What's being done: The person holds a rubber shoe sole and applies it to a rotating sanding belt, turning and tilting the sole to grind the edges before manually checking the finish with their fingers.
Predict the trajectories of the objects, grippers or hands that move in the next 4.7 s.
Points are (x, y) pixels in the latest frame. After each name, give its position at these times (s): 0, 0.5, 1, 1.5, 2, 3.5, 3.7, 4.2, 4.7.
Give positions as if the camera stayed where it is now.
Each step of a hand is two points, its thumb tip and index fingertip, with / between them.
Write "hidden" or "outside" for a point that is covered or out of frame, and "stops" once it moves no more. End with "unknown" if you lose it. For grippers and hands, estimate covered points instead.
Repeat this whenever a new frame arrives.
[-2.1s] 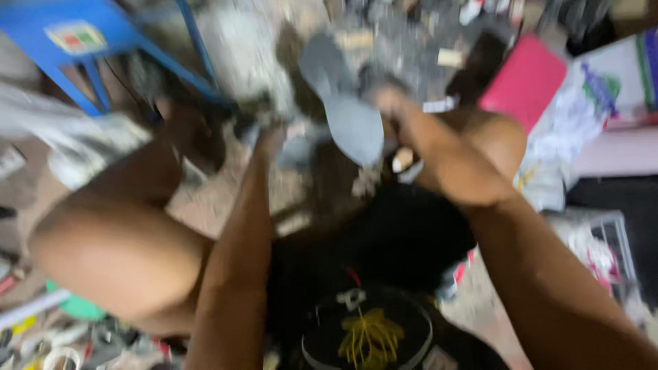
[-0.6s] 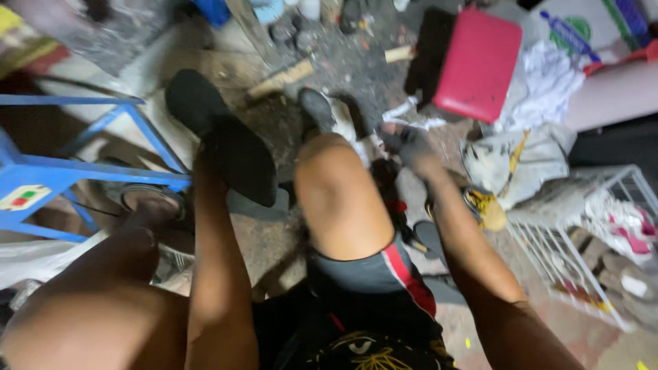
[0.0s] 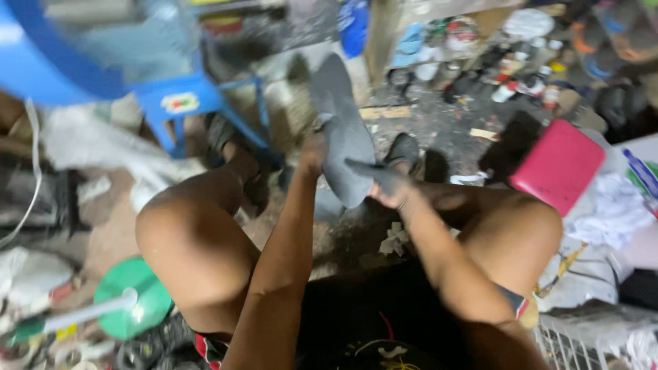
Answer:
dark gray rubber shoe sole: (342, 132) (375, 144) (284, 160) (325, 154) (349, 140) (363, 92) (355, 70) (343, 45) (343, 45)
left hand: (326, 136)/(332, 138) (279, 164)/(289, 166) (262, 162)/(265, 161) (299, 126)/(295, 115) (339, 110)/(325, 98) (337, 64)/(339, 58) (316, 50)/(322, 56) (326, 22)/(328, 11) (312, 8)/(316, 4)
right hand: (360, 166)/(348, 162) (377, 142)/(369, 138) (294, 164)/(285, 151) (356, 183)/(350, 180) (355, 94)/(359, 102) (354, 52)/(352, 54) (354, 53)/(349, 41) (348, 32)/(338, 18) (347, 19)/(334, 7)

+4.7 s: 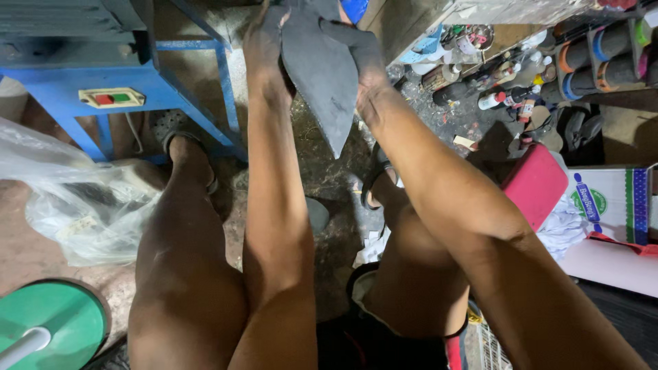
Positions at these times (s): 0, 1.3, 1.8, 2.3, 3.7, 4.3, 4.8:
dark gray rubber shoe sole: (316, 57) (319, 64) (322, 63) (327, 72) (323, 92) (320, 91) (288, 81)
left hand: (280, 4)/outside (288, 25)/(296, 12) (287, 20)/(296, 12) (291, 34)/(302, 24) (294, 56)/(305, 57) (287, 53)/(298, 54) (304, 91)/(295, 95)
right hand: (324, 28)/(309, 8) (327, 34)/(309, 20) (318, 18)/(303, 7) (327, 31)/(313, 11) (332, 29)/outside (335, 17)/(321, 11) (348, 19)/(332, 18)

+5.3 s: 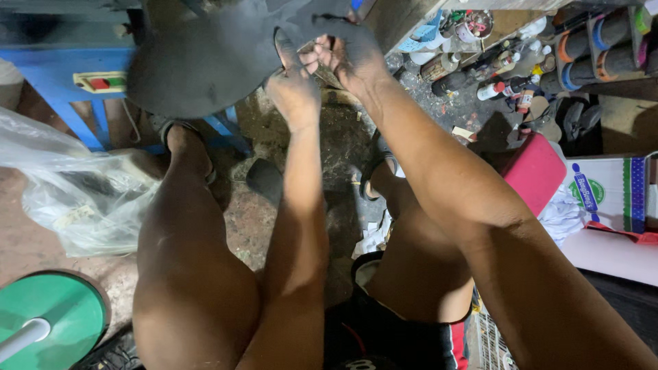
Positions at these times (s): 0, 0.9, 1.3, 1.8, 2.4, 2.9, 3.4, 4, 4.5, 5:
dark gray rubber shoe sole: (242, 49) (242, 57) (230, 56) (244, 65) (220, 42) (223, 47) (235, 42) (221, 23) (240, 37) (289, 16)
left hand: (284, 36)/(312, 48) (295, 42)/(320, 44) (286, 37)/(315, 37) (306, 63)/(284, 41) (283, 40)/(314, 55) (283, 41)/(314, 48) (289, 47)/(306, 61) (276, 15)/(300, 49) (291, 42)/(314, 58) (298, 35)/(297, 36)
right hand: (326, 20)/(321, 9) (318, 16)/(323, 29) (318, 6)/(316, 18) (326, 13)/(321, 28) (329, 8)/(319, 18) (323, 4)/(312, 9) (329, 8)/(321, 2) (348, 0)/(325, 12) (342, 14)/(330, 18) (353, 28)/(345, 36)

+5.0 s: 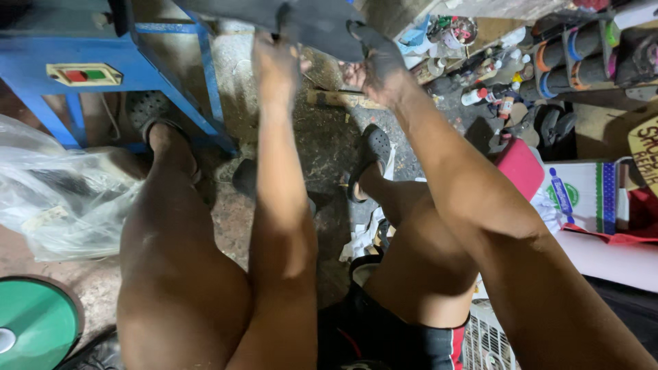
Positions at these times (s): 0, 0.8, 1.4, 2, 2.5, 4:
dark gray rubber shoe sole: (283, 14) outside outside (297, 8) (301, 5) (300, 3)
left hand: (292, 35)/(290, 36) (277, 12)/outside outside outside outside outside
right hand: (349, 31)/(340, 38) (318, 18)/(300, 23) outside (311, 20)/(302, 17) outside (313, 4)/outside

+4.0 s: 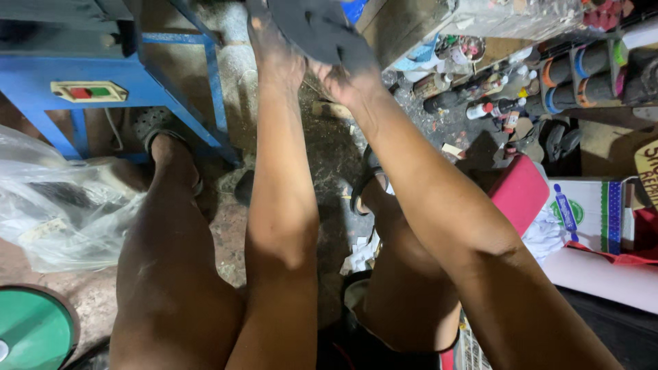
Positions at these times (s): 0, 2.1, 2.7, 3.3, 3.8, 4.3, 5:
dark gray rubber shoe sole: (311, 23) (318, 37) (315, 46) (309, 61) (307, 38) (313, 33) (317, 40)
right hand: (326, 26)/(320, 16) (333, 23)/(326, 23) (332, 39)/(322, 27) (325, 31)/(324, 44) (317, 37)/(312, 30) (329, 19)/(312, 24) (332, 36)/(324, 33)

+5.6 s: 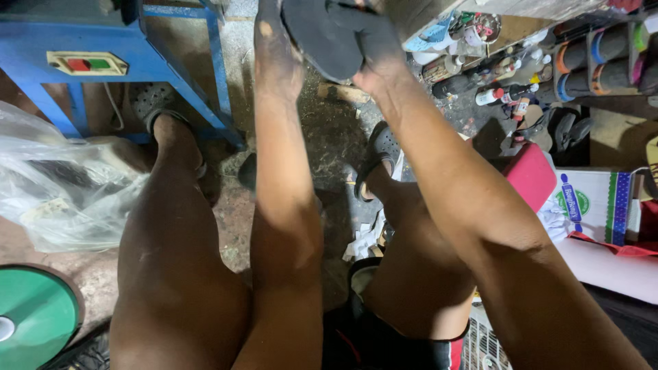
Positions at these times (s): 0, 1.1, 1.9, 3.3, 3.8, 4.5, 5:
dark gray rubber shoe sole: (321, 31) (336, 29) (320, 42) (333, 23) (329, 41) (327, 28) (336, 23)
left hand: (279, 3)/outside (288, 4)/outside (295, 23)/(290, 5) outside (294, 16)/outside outside outside
right hand: (337, 15)/(331, 4) (351, 12)/(353, 1) (330, 17)/(331, 15) (347, 20)/outside (338, 5)/outside (337, 14)/(330, 1) (347, 16)/(337, 8)

